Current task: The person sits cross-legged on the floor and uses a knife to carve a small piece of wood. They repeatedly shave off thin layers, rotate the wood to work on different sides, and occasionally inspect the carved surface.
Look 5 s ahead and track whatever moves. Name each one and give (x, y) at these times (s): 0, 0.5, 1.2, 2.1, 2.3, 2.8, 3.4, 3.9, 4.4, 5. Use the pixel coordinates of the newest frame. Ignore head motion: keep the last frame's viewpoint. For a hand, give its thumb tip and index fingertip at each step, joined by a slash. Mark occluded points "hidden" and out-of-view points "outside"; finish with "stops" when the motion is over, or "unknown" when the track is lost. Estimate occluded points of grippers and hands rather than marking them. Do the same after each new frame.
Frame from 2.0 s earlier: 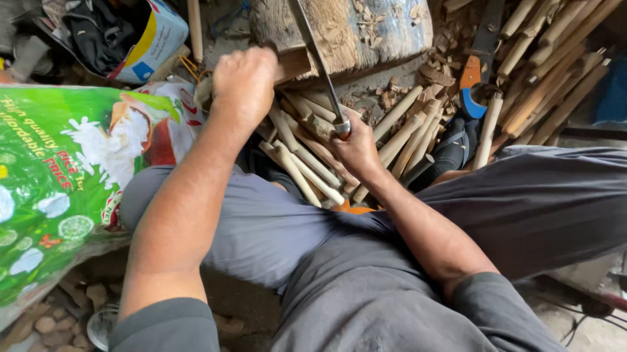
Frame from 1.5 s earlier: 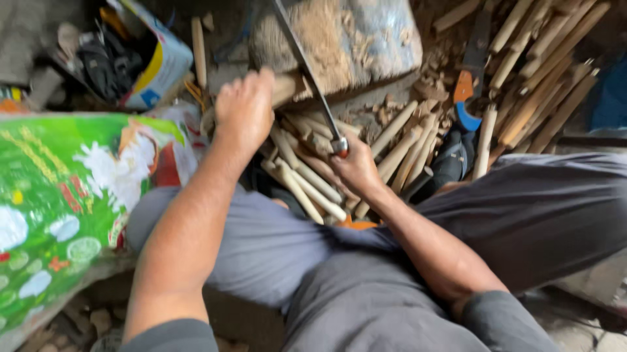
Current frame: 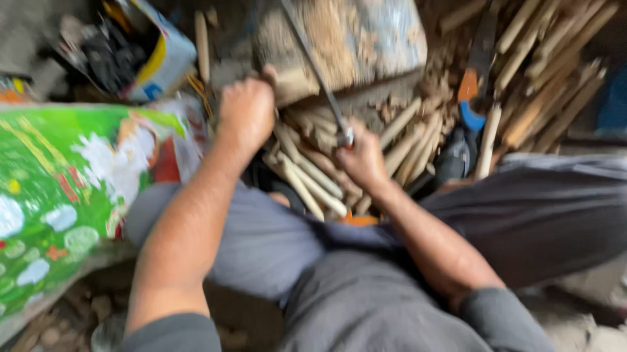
faceted pale wood piece: (278, 90) (273, 86) (274, 90) (269, 113) (268, 124) (226, 131) (248, 144) (278, 133) (264, 132) (288, 128)
long knife with orange-brown handle: (319, 78) (333, 76) (319, 84) (286, 120) (268, 126) (191, 171) (264, 143) (276, 129) (252, 145) (290, 130)
left hand: (267, 107)/(266, 85) (271, 112)/(265, 82) (270, 111)/(265, 79) (286, 127)/(269, 98) (290, 133)/(269, 101) (273, 142)/(232, 103) (216, 149)/(248, 98) (263, 105)/(288, 104) (254, 99)/(281, 102) (300, 163)/(281, 115)
right hand: (336, 143)/(337, 128) (346, 141)/(351, 139) (329, 153)/(330, 143) (338, 136)/(343, 112) (338, 135)/(343, 108) (331, 137)/(331, 108) (336, 145)/(339, 121) (335, 149)/(344, 147) stops

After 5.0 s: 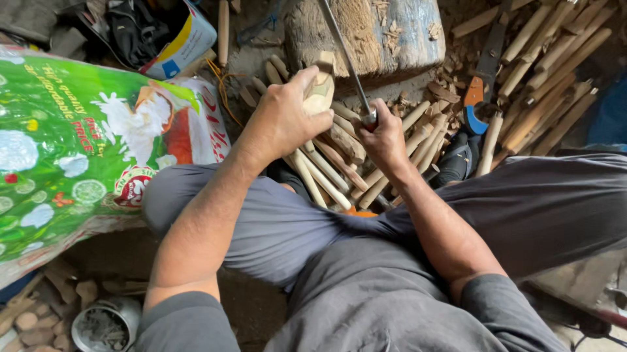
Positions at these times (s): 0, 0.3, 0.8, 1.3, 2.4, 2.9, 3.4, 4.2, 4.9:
faceted pale wood piece: (319, 86) (322, 81) (330, 79) (325, 77) (315, 70) (327, 53) (367, 59) (331, 68) (308, 61)
long knife with orange-brown handle: (346, 57) (356, 45) (353, 44) (341, 49) (342, 50) (214, 155) stops
left hand: (327, 119)/(313, 75) (325, 111)/(313, 70) (332, 113)/(324, 67) (334, 117)/(326, 70) (308, 119)/(292, 51) (317, 104)/(312, 51) (359, 139)/(342, 70) (275, 75)/(270, 42) (327, 120)/(332, 76)
right hand: (356, 127)/(365, 121) (361, 117)/(372, 116) (366, 119)/(370, 109) (366, 123)/(368, 119) (367, 115)/(382, 106) (352, 101)/(363, 60) (368, 99)/(366, 60) (386, 88)/(383, 58) (340, 127)/(348, 101)

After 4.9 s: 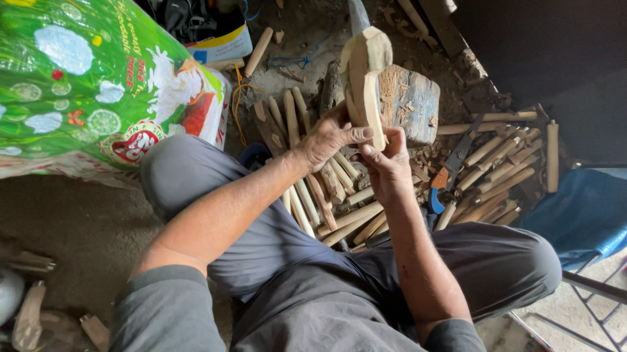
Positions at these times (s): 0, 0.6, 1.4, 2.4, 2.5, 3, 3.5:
faceted pale wood piece: (365, 86) (381, 117) (371, 135) (363, 100) (356, 98) (365, 93) (354, 93)
left hand: (368, 133)/(374, 106) (349, 144)/(363, 118) (365, 116)/(371, 89) (351, 83)/(357, 53) (342, 77)/(352, 53) (351, 94)/(362, 68) (360, 104)/(353, 73)
right hand: (367, 146)/(377, 131) (416, 133)/(438, 95) (367, 160)/(365, 125) (349, 161)/(374, 114) (346, 164)/(366, 119) (352, 159)/(375, 119) (354, 152)/(394, 117)

